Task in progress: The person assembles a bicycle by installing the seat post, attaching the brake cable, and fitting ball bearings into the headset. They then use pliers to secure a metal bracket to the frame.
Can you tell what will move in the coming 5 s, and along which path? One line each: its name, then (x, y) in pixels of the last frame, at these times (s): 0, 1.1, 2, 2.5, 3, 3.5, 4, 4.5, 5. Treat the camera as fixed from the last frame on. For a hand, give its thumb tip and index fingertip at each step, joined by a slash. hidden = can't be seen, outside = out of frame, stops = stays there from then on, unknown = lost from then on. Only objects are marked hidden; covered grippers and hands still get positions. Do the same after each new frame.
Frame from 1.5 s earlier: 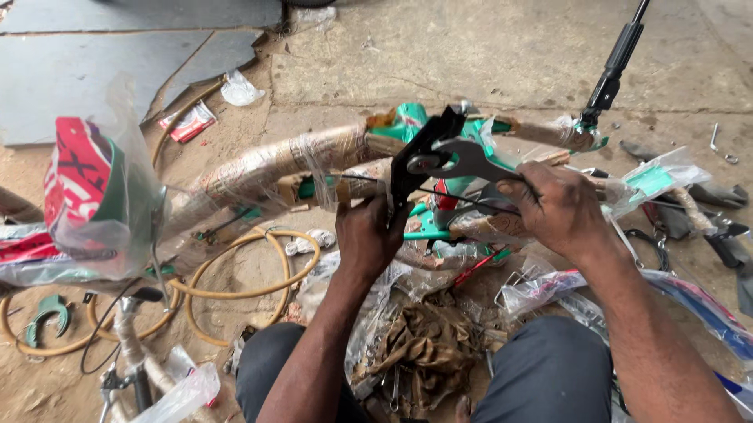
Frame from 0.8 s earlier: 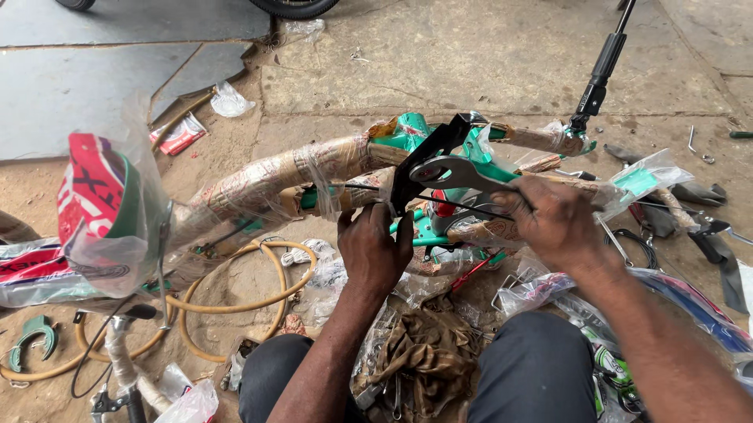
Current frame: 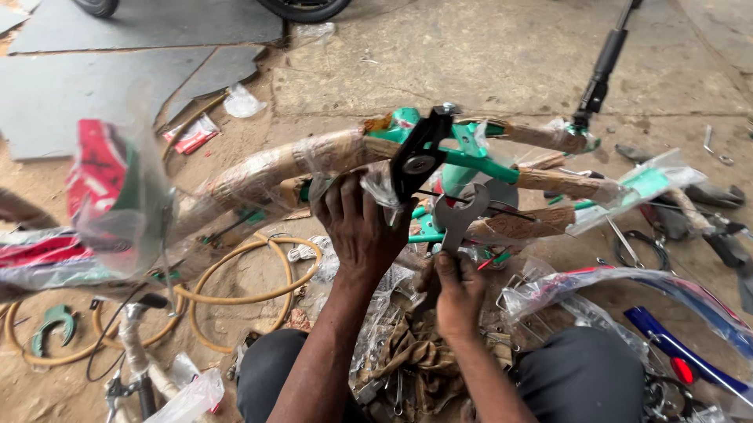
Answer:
large flat double-ended steel spanner: (447, 249) (389, 262) (398, 225) (471, 197) (542, 141) (502, 179) (487, 190) (502, 174) (505, 109)
left hand: (415, 199)/(374, 183) (380, 223)/(366, 180) (384, 213)/(372, 175) (389, 205)/(374, 177) (397, 193)/(383, 173) (391, 200)/(381, 173) (387, 202)/(379, 171) (390, 202)/(382, 168) (398, 203)/(383, 171)
right hand: (440, 258)/(432, 260) (381, 266)/(367, 257) (406, 224)/(394, 242) (457, 200)/(473, 215) (503, 159)/(556, 153) (469, 185)/(497, 181) (466, 192)/(485, 193) (480, 183)/(507, 180) (501, 140)/(530, 113)

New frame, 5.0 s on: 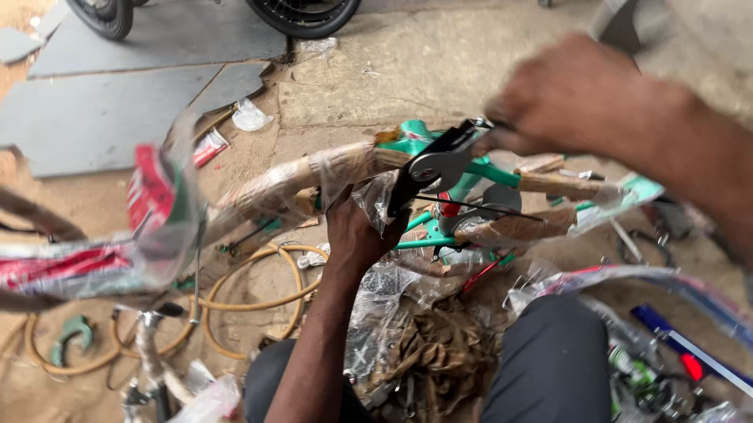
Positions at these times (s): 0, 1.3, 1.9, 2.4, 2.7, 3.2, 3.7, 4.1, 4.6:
large flat double-ended steel spanner: (506, 118) (315, 199) (321, 237) (315, 206) (315, 197) (321, 239) (330, 212) (318, 206) (310, 201)
left hand: (406, 209)/(391, 179) (351, 193)/(338, 191) (341, 236)/(321, 239) (351, 203)/(333, 202) (349, 203)/(331, 198) (335, 234)/(316, 236) (347, 209)/(332, 215) (351, 206)/(327, 207) (343, 200)/(327, 202)
right hand: (503, 147)/(530, 121) (394, 215)/(384, 206) (394, 208)/(384, 202) (389, 215)/(386, 223) (388, 217)/(386, 221) (390, 216)/(384, 205) (386, 217)/(381, 217) stops

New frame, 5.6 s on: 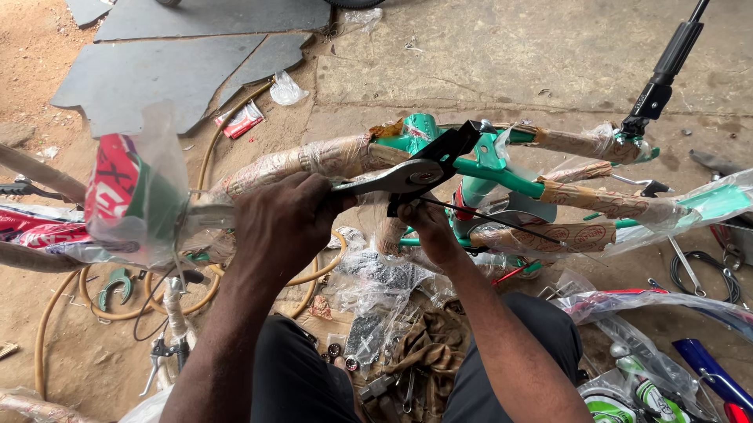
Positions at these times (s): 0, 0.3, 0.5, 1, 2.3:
large flat double-ended steel spanner: (318, 197) (318, 189) (315, 195) (358, 217) (540, 195)
left hand: (351, 199)/(330, 205) (350, 194)/(336, 198) (351, 190)/(330, 196) (387, 225)/(364, 225) (438, 192)/(406, 125)
right hand: (405, 204)/(404, 209) (408, 206)/(407, 211) (401, 213)/(401, 211) (410, 210)/(405, 209) (527, 202)/(547, 195)

